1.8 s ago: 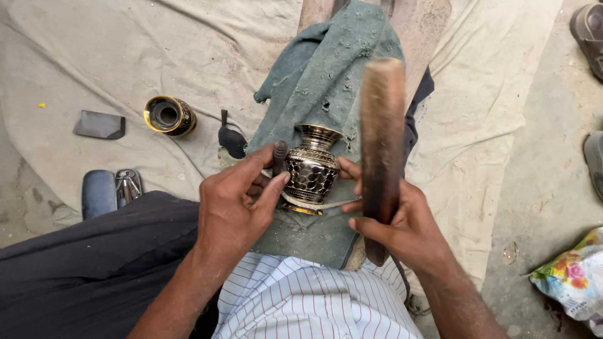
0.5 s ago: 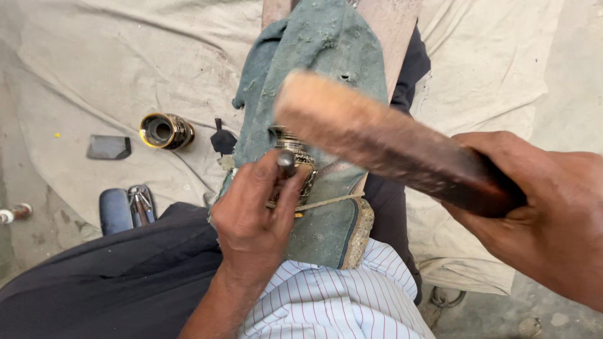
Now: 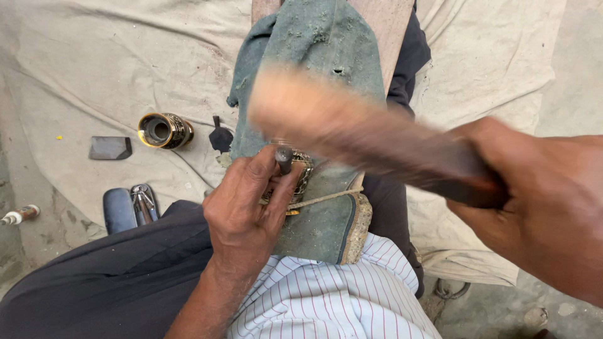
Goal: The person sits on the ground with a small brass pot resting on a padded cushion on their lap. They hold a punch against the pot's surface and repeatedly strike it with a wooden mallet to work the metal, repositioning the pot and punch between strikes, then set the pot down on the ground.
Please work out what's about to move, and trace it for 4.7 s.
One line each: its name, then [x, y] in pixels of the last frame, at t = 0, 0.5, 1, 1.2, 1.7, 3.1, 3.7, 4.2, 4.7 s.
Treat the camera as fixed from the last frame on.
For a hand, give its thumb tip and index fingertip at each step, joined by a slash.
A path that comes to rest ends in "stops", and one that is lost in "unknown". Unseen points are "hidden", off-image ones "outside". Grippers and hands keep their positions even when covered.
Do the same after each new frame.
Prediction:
dark metal punch: [284, 159] [292, 169] [302, 157] [303, 162] [316, 156] [297, 156] [295, 151] [268, 148] [272, 142]
flat wooden mallet: [377, 139] [359, 152] [354, 125] [361, 138] [494, 109] [553, 130] [479, 59] [461, 56] [514, 22]
left hand: [296, 172]/[274, 140] [301, 172]/[289, 144] [307, 175]/[299, 144] [309, 175]/[300, 147] [312, 179]/[310, 141] [307, 178]/[296, 142] [305, 171]/[289, 143] [296, 158]/[282, 132] [293, 159]/[274, 130]
right hand: [448, 197]/[450, 158] [427, 182]/[443, 158] [419, 181]/[430, 158] [423, 184]/[433, 159] [459, 196]/[471, 173] [457, 191]/[471, 172] [476, 175]/[492, 151] [467, 155]/[482, 124] [482, 108]/[498, 66]

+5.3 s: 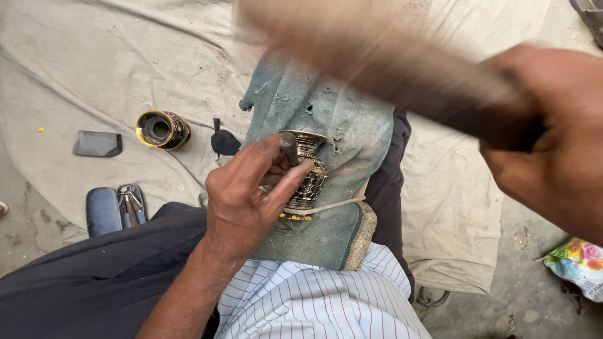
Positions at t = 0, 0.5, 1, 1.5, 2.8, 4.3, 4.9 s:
dark metal punch: [289, 149] [292, 153] [295, 144] [296, 144] [293, 146] [293, 152] [242, 129]
flat wooden mallet: [396, 71] [392, 119] [381, 111] [392, 76] [395, 108] [387, 114] [471, 86]
left hand: [305, 166]/[290, 136] [307, 165]/[290, 137] [308, 163]/[296, 133] [308, 164]/[298, 132] [307, 163]/[293, 137] [309, 162]/[291, 149] [273, 146]/[263, 135]
right hand: [479, 130]/[466, 89] [482, 128]/[466, 98] [470, 135]/[455, 102] [468, 127]/[467, 100] [499, 120]/[468, 93] [485, 119]/[459, 87] [433, 144]/[443, 122]

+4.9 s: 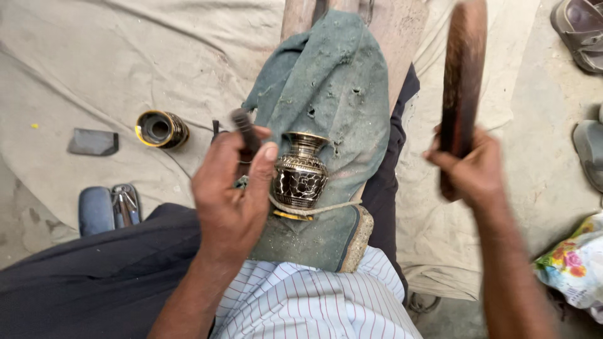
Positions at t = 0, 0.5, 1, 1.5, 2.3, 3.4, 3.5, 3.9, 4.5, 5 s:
dark metal punch: [247, 132] [324, 116] [300, 109] [299, 116] [298, 130] [348, 162] [347, 164] [345, 162] [342, 151] [338, 147]
flat wooden mallet: [462, 99] [393, 145] [391, 146] [389, 140] [417, 147] [553, 139] [477, 167] [468, 163] [546, 103] [527, 128]
left hand: [276, 149]/[267, 138] [324, 130]/[313, 128] [305, 119]/[301, 126] [317, 192]/[319, 175] [304, 160]/[304, 129] [335, 188]/[357, 150] [336, 188]/[357, 154] [337, 183]/[355, 146] [334, 176]/[348, 137] [332, 175]/[342, 135]
right hand: [426, 153]/[435, 132] [372, 165]/[374, 159] [371, 157]/[373, 152] [371, 149]/[372, 145] [394, 166]/[402, 157] [498, 185]/[507, 165] [508, 191]/[513, 164] [492, 177]/[494, 147] [493, 160]/[500, 132] [496, 152]/[507, 119]

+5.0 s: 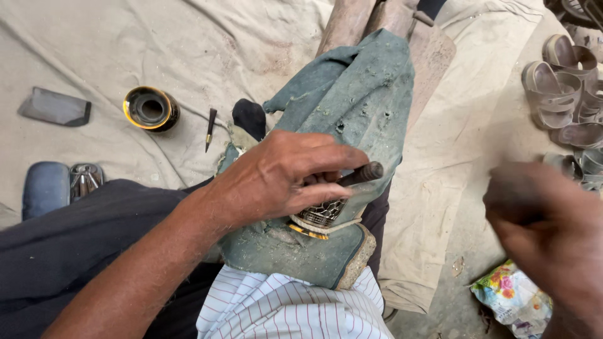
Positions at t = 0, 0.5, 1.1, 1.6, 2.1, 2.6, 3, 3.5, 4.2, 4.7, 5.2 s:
engraved black and brass pot: [321, 205] [321, 205] [321, 205] [321, 205] [321, 205] [321, 205] [321, 205] [321, 205] [319, 191] [317, 190] [323, 193]
dark metal punch: [360, 175] [356, 172] [355, 170] [354, 170] [355, 171] [355, 166] [356, 180] [337, 161] [270, 162] [271, 160] [300, 174]
flat wooden mallet: [518, 184] [544, 187] [545, 182] [547, 180] [550, 166] [466, 147] [528, 153] [439, 165] [428, 181] [416, 183] [513, 182]
left hand: [349, 201]/[366, 164] [343, 198]/[360, 158] [346, 197]/[360, 158] [341, 197]/[357, 158] [342, 198]/[357, 158] [343, 197]/[359, 152] [345, 202]/[364, 171] [338, 187]/[353, 149] [279, 183]/[278, 150] [283, 180]/[281, 148] [322, 187]/[309, 158]
right hand: [487, 198]/[503, 173] [480, 202]/[490, 175] [483, 194]/[494, 160] [485, 186]/[502, 166] [488, 182]/[495, 152] [495, 187]/[506, 162] [494, 181]/[514, 155] [449, 200]/[454, 178] [355, 239]/[366, 211] [361, 243]/[368, 217] [450, 223]/[458, 181]

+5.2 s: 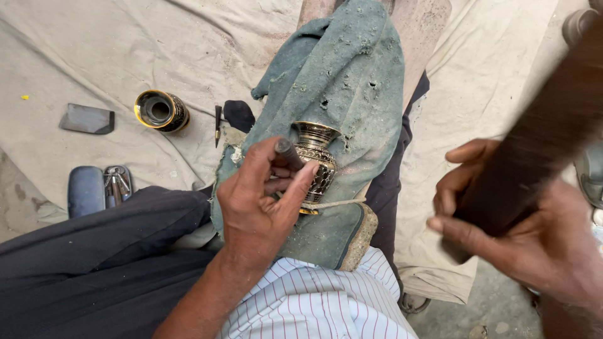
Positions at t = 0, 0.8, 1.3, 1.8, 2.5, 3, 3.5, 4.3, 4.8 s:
dark metal punch: [289, 155] [303, 158] [296, 158] [296, 155] [307, 153] [315, 154] [322, 152] [333, 154] [341, 157]
flat wooden mallet: [532, 141] [391, 138] [390, 135] [384, 135] [392, 126] [461, 100] [532, 102] [561, 118] [552, 111]
left hand: [314, 166]/[296, 138] [315, 173]/[297, 142] [308, 171]/[292, 143] [310, 169]/[292, 139] [315, 173]/[305, 142] [320, 173]/[313, 141] [323, 175]/[316, 142] [329, 179]/[331, 143] [331, 181]/[334, 145]
right hand: [460, 195]/[469, 148] [490, 169]/[469, 126] [478, 152]/[470, 116] [472, 160]/[464, 124] [472, 159]/[466, 122] [478, 168]/[478, 143] [474, 176]/[472, 145] [474, 170]/[489, 150] [480, 181]/[483, 158]

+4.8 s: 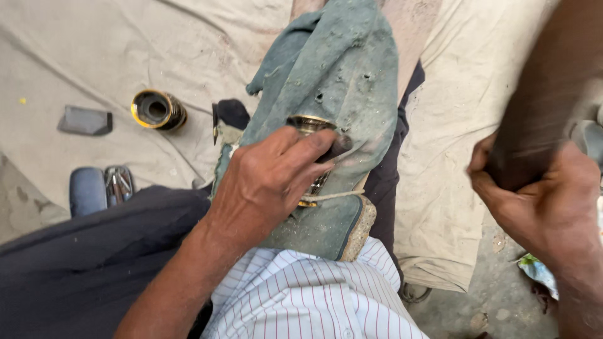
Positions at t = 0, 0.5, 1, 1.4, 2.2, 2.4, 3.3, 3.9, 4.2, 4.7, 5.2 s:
dark metal punch: [335, 147] [280, 142] [290, 145] [285, 147] [283, 187] [279, 183] [347, 151] [369, 169] [373, 170] [379, 174] [382, 181]
flat wooden mallet: [545, 94] [431, 84] [398, 86] [404, 90] [382, 168] [389, 173] [542, 142] [497, 189] [512, 207] [524, 215] outside
left hand: [327, 172]/[328, 135] [304, 155]/[290, 142] [309, 160]/[291, 149] [305, 157]/[291, 141] [289, 188]/[285, 176] [286, 187]/[282, 175] [337, 180]/[349, 137] [350, 190]/[374, 157] [355, 194]/[378, 155] [357, 199]/[386, 165] [357, 203]/[393, 173]
right hand: [476, 167]/[478, 144] [493, 126]/[504, 102] [488, 98]/[470, 65] [498, 101]/[484, 67] [301, 257]/[328, 208] [309, 246]/[330, 208] [442, 224]/[462, 198] [497, 249]/[523, 216] [502, 259]/[528, 235] [504, 253]/[529, 238] [512, 255]/[537, 245]

